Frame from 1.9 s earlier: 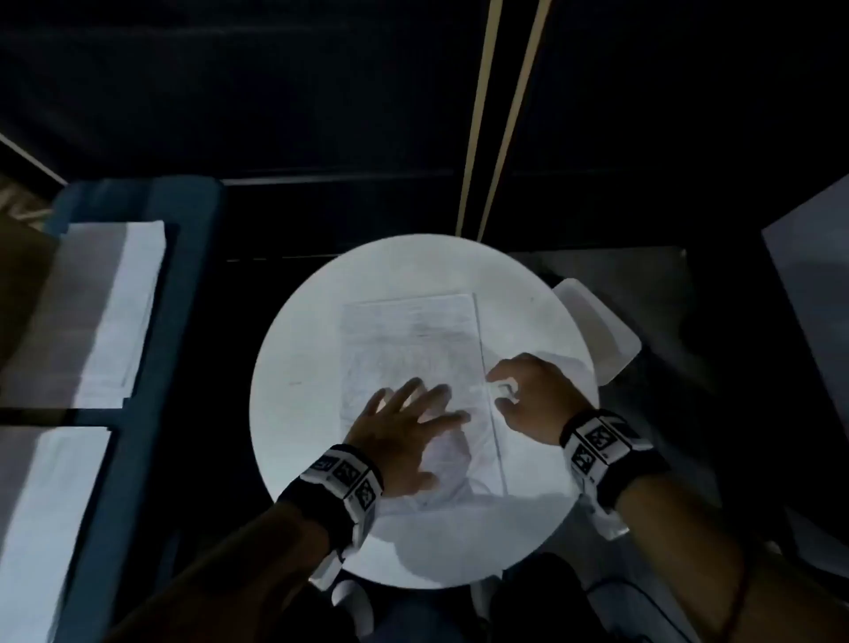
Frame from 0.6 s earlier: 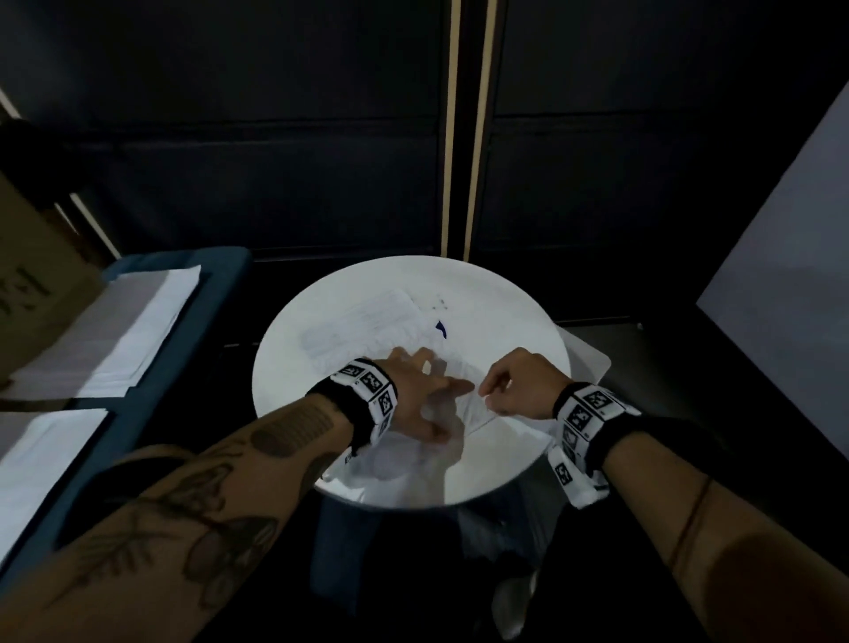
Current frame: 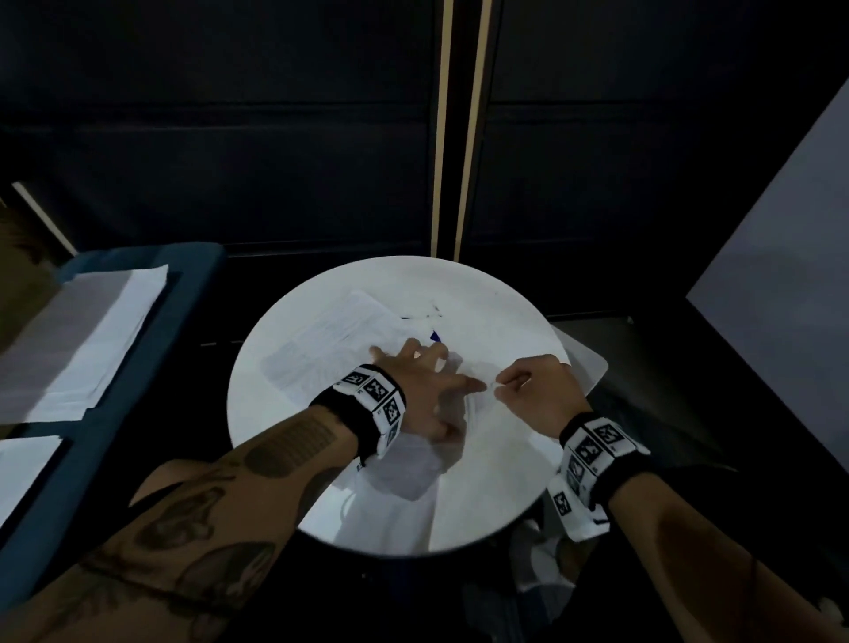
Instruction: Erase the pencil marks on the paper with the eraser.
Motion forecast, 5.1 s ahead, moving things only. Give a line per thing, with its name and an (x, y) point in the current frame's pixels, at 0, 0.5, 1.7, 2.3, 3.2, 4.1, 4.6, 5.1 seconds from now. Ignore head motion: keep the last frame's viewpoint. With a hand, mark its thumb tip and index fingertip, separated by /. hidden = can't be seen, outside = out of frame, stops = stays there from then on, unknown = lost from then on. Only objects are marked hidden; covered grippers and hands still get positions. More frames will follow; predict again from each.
small white eraser: (499, 387) (487, 388) (485, 389) (489, 382) (501, 365) (507, 348) (495, 361) (497, 363)
left hand: (456, 433)/(483, 381) (467, 437)/(487, 367) (468, 440)/(488, 363) (468, 440)/(489, 361) (467, 440)/(486, 357) stops
right hand: (501, 391)/(499, 390) (491, 393)/(492, 391) (493, 392)/(498, 396) (493, 388)/(494, 389) (502, 368)/(507, 368) (508, 351)/(515, 353) (498, 367)/(502, 369) (500, 370)/(507, 371)

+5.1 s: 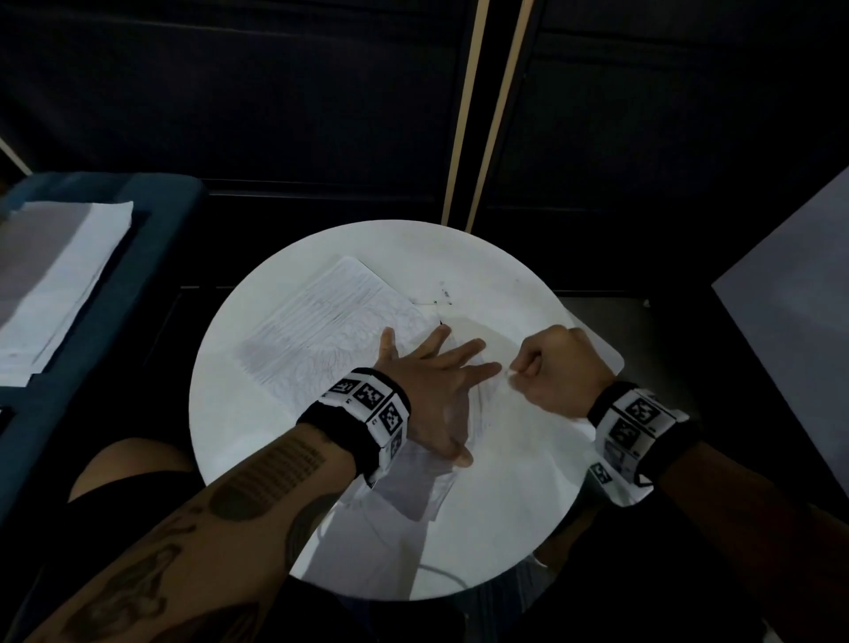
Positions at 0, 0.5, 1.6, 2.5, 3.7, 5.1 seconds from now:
small white eraser: (511, 373) (510, 374) (500, 380) (505, 382) (494, 391) (493, 397)
right hand: (513, 380)/(522, 386) (511, 378)/(520, 386) (506, 382)/(516, 392) (510, 388)/(516, 396) (496, 395)/(502, 403) (501, 403)/(508, 412)

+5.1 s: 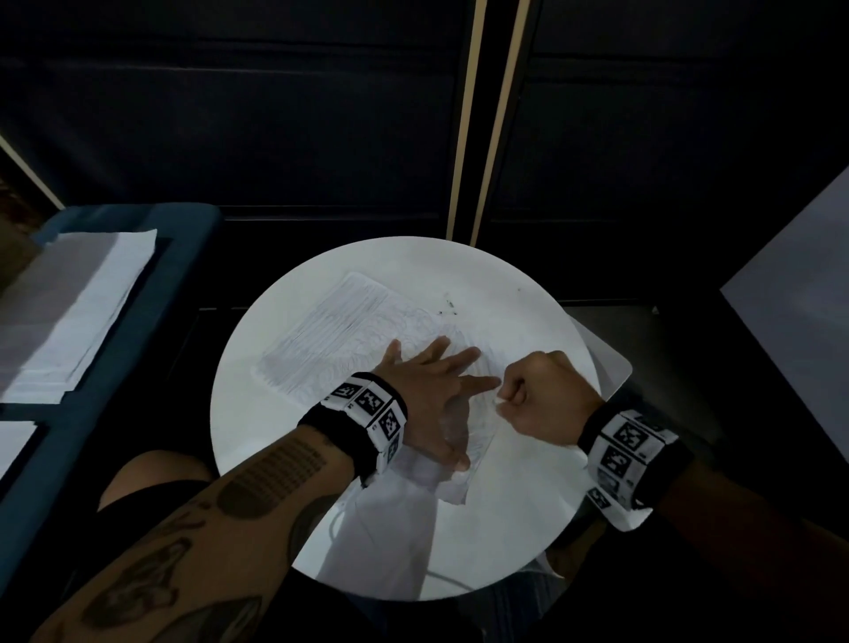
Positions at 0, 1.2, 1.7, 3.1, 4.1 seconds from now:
pencil-marked sheet of paper: (387, 370) (388, 370) (389, 369) (394, 350) (395, 348)
right hand: (506, 406)/(514, 415) (506, 411)/(514, 421) (504, 408)/(514, 417) (490, 392)/(500, 402) (488, 407)/(500, 407)

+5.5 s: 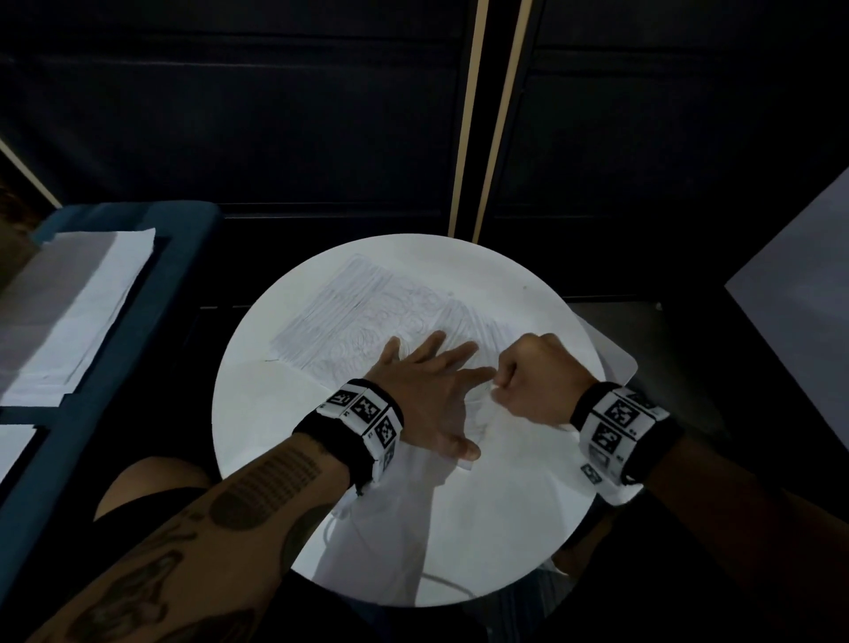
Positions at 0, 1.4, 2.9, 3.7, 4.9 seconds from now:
pencil-marked sheet of paper: (399, 347) (400, 348) (408, 331) (404, 331) (377, 358)
small white eraser: (494, 387) (484, 401) (486, 389) (481, 399) (481, 387)
left hand: (478, 454)/(493, 364) (474, 463)/(492, 364) (472, 433)/(489, 369) (472, 433)/(487, 367) (455, 425)/(484, 363)
right hand: (497, 390)/(511, 398) (488, 405)/(503, 415) (490, 393)/(499, 398) (486, 405)/(498, 408) (483, 390)/(483, 389)

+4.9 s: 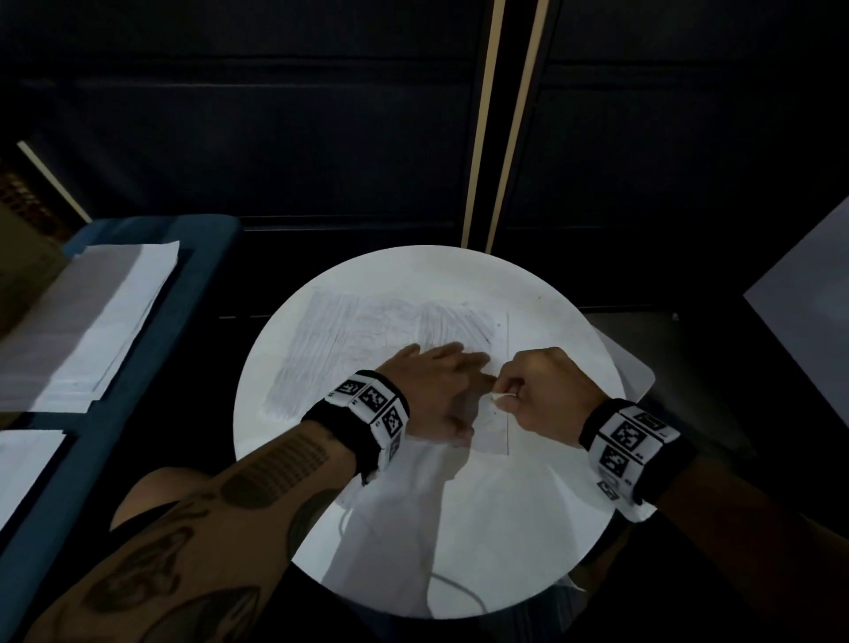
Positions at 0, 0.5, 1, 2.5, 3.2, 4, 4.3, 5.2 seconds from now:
small white eraser: (497, 396) (497, 421) (497, 448) (486, 443) (485, 421) (473, 412) (467, 418) (461, 428)
left hand: (471, 434)/(500, 373) (474, 434)/(503, 375) (475, 435)/(501, 376) (473, 433)/(500, 375) (473, 432)/(500, 375) (470, 454)/(471, 364) (456, 460)/(479, 369) (454, 460)/(478, 369)
right hand: (499, 399)/(499, 399) (504, 424)/(525, 441) (504, 452)/(513, 460) (500, 445)/(526, 458) (495, 418)/(515, 436) (475, 415)/(478, 415) (468, 420)/(476, 426) (461, 430)/(476, 432)

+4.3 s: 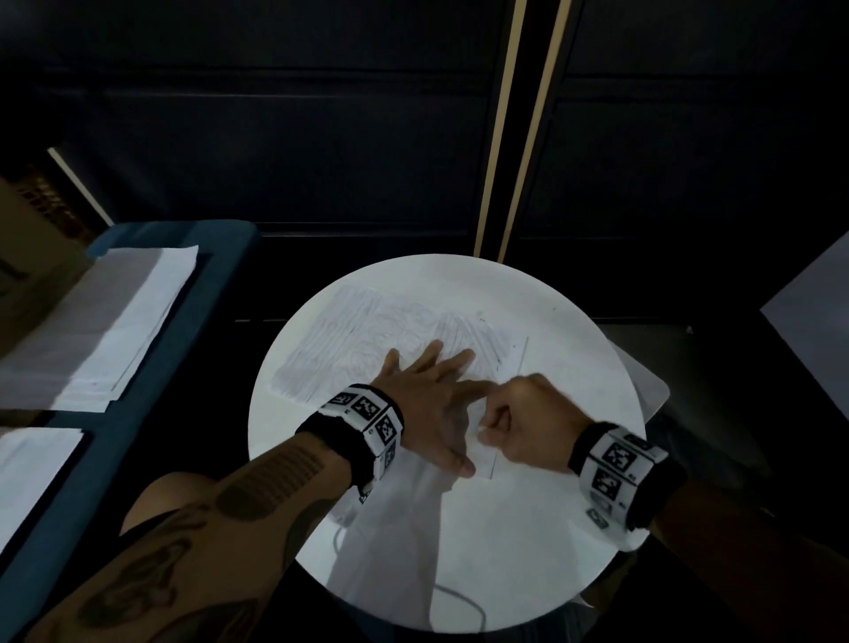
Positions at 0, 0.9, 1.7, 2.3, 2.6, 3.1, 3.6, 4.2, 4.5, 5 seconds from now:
small white eraser: (480, 430) (474, 440) (477, 417) (480, 410) (485, 400) (489, 395) (474, 439) (482, 440) (478, 442) (485, 411)
left hand: (469, 472)/(492, 380) (467, 471)/(492, 380) (468, 472)/(487, 383) (469, 473)/(489, 383) (470, 472)/(491, 379) (448, 474)/(482, 375) (458, 491)/(494, 390) (470, 485)/(497, 383) stops
right hand: (481, 431)/(490, 438) (474, 442)/(489, 444) (477, 420)/(492, 421) (479, 413)/(494, 414) (484, 400)/(498, 405) (493, 400)/(500, 405) (477, 440)/(485, 446) (486, 442)/(501, 450) (485, 444)/(501, 454) (486, 415)/(503, 416)

